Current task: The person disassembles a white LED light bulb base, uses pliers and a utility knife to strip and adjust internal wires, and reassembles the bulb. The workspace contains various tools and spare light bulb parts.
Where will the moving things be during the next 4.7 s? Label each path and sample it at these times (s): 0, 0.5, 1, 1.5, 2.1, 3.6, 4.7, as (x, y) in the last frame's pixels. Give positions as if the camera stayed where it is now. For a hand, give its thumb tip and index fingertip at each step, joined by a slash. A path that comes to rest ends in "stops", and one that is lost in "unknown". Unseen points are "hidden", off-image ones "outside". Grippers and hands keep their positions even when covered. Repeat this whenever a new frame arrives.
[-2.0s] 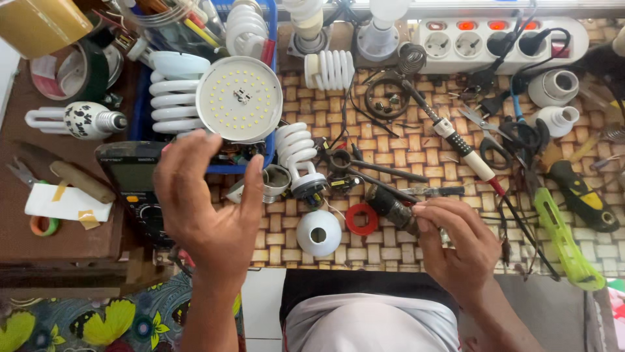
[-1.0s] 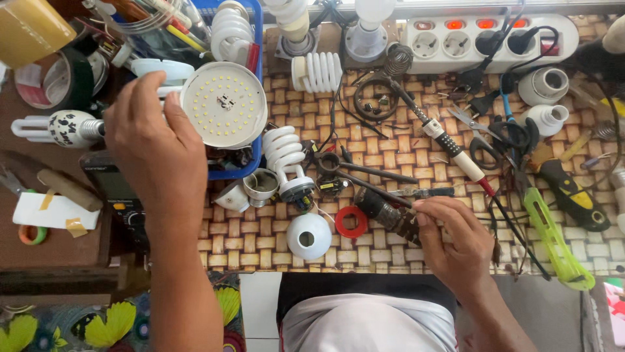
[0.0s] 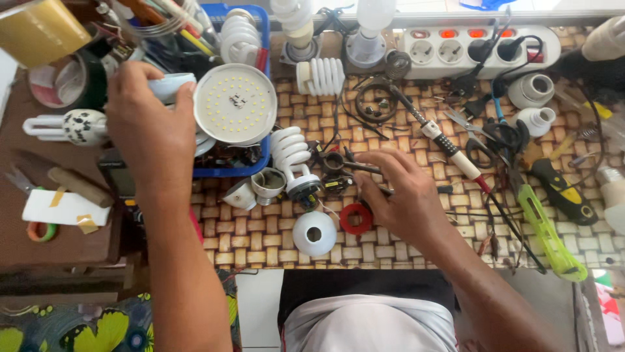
large white spiral CFL bulb with open pale blue base: (174, 92) (157, 86) (133, 101) (123, 111) (92, 100) (47, 135) (323, 173)
large white LED bulb with exposed yellow diodes: (235, 104) (235, 104) (235, 104) (235, 104) (235, 104) (223, 85) (235, 100)
left hand: (189, 85)/(157, 79) (176, 86)/(148, 68) (173, 104)/(146, 87) (175, 110)/(152, 108) (176, 97)/(77, 64) (181, 129)/(60, 100) (361, 195)/(302, 125)
right hand: (357, 177)/(359, 159) (283, 110)/(277, 89) (200, 65)/(199, 61) (174, 79)/(175, 65) (147, 85)/(145, 82) (212, 130)/(209, 48) (352, 120)/(350, 116)

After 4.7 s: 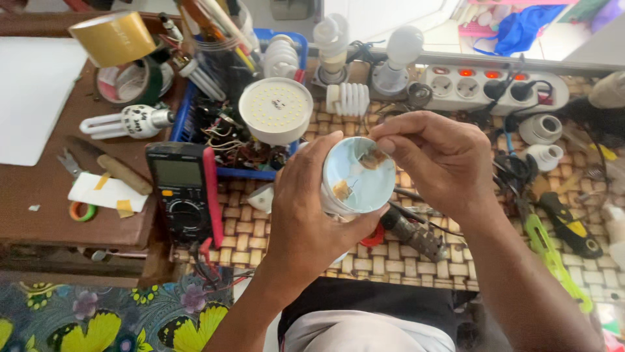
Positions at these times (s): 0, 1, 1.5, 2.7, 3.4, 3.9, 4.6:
large white spiral CFL bulb with open pale blue base: (357, 177) (420, 225) (367, 249) (362, 320) (347, 246) (326, 243) (372, 226)
white rounded bulb housing with hole: (341, 256) (341, 256) hidden (283, 241) (271, 241) stops
black and grey cylindrical tool: (414, 233) (414, 233) (414, 233) (414, 233) (394, 228) (376, 233) (402, 246)
left hand: (382, 205)/(338, 138) (445, 259)/(405, 187) (396, 282)/(352, 206) (374, 351)/(366, 283) (370, 272)/(335, 210) (348, 265)/(307, 210) (395, 254)/(358, 191)
right hand: (380, 138)/(377, 135) (419, 231)/(424, 208) (378, 247)/(375, 231) (302, 248)/(294, 226) (400, 243)/(406, 221) (390, 244)/(392, 227) (443, 233)/(445, 221)

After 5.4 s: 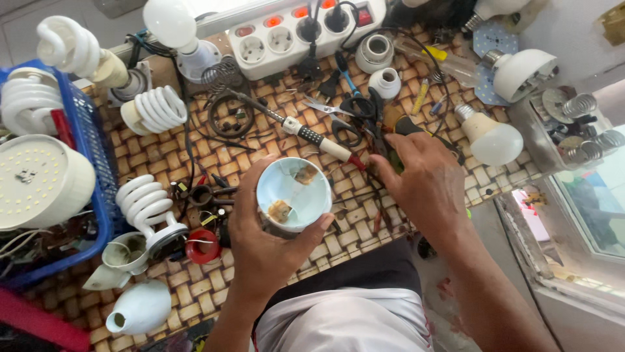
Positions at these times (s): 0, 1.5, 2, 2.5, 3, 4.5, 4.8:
large white spiral CFL bulb with open pale blue base: (294, 196) (248, 208) (244, 213) (245, 213) (243, 220) (250, 221) (250, 221)
dark metal pliers: (379, 140) (299, 144) (254, 135) (236, 132) (252, 120) (285, 169) (284, 165)
left hand: (327, 215)/(273, 164) (287, 227)/(235, 178) (281, 245)/(237, 177) (271, 239)/(232, 173) (202, 214)/(233, 164) (240, 174)/(239, 174) (245, 177)/(242, 174)
right hand: (373, 157)/(389, 136) (269, 177)/(269, 157) (239, 166)/(242, 164) (215, 172)/(221, 154) (228, 159)/(229, 136) (275, 175)/(287, 179) (275, 170)/(285, 171)

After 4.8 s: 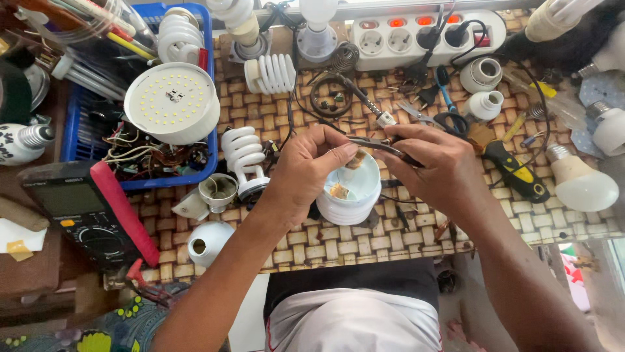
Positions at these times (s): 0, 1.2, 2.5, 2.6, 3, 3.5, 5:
large white spiral CFL bulb with open pale blue base: (350, 190) (355, 180) (347, 179) (347, 185) (345, 190) (343, 191) (342, 207)
dark metal pliers: (386, 150) (393, 133) (390, 129) (386, 138) (377, 147) (381, 141) (384, 150)
left hand: (359, 148)/(355, 146) (362, 133)/(360, 129) (355, 132)/(351, 128) (356, 139)/(352, 134) (355, 146)/(350, 141) (353, 147)/(348, 141) (351, 166)/(349, 162)
right hand: (382, 151)/(391, 154) (385, 133)/(403, 153) (381, 128)/(396, 147) (379, 139)/(394, 154) (376, 150)/(396, 163) (374, 141)/(388, 159) (378, 145)/(385, 147)

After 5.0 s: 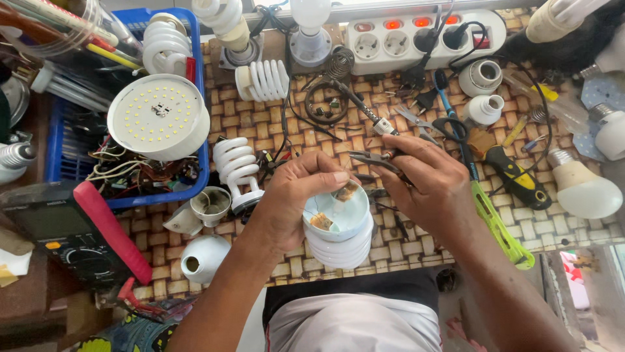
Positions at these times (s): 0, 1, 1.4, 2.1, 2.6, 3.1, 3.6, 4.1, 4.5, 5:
large white spiral CFL bulb with open pale blue base: (338, 223) (338, 223) (340, 226) (343, 228) (344, 231) (346, 230) (348, 241) (349, 241) (349, 241) (353, 231)
dark metal pliers: (381, 163) (393, 162) (389, 167) (391, 169) (390, 173) (396, 172) (381, 180) (385, 180) (381, 185) (396, 177)
left hand: (346, 180)/(344, 175) (348, 182)/(344, 177) (351, 183)/(349, 178) (355, 186)/(350, 180) (360, 188)/(355, 182) (362, 191)/(358, 187) (370, 205)/(365, 201) (374, 205)/(367, 202) (373, 204)/(368, 200) (373, 193)/(371, 192)
right hand: (374, 158)/(382, 160) (385, 162)/(396, 172) (381, 167)/(397, 176) (381, 171)/(393, 174) (387, 173)/(405, 192) (389, 173)/(400, 193) (385, 182)/(393, 183) (388, 184)/(398, 181) (386, 187)/(406, 190) (391, 178)/(408, 192)

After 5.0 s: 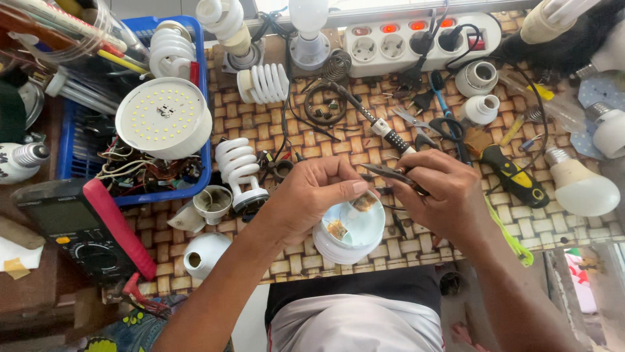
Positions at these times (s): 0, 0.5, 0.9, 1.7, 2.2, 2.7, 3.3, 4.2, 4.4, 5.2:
large white spiral CFL bulb with open pale blue base: (350, 227) (350, 227) (350, 226) (354, 175) (344, 178) (341, 181) (348, 179) (340, 186) stops
dark metal pliers: (393, 175) (390, 182) (389, 178) (410, 145) (403, 152) (387, 146) (386, 133) (379, 134) (384, 150) (376, 153)
left hand: (368, 189)/(367, 189) (370, 187)/(367, 188) (368, 186)/(366, 184) (331, 145)/(337, 134) (383, 201)/(315, 156) (371, 198)/(311, 166) (316, 172)/(329, 149) (343, 150)/(346, 147) (338, 145)/(341, 143) (340, 144)/(343, 142)
right hand: (387, 175)/(405, 189) (384, 180)/(398, 188) (387, 179)/(403, 193) (389, 162)/(389, 173) (378, 166)/(380, 178) (375, 167)/(373, 178) (373, 156)/(377, 160) (364, 154)/(370, 168) (376, 158)/(384, 167) (373, 156)/(387, 164)

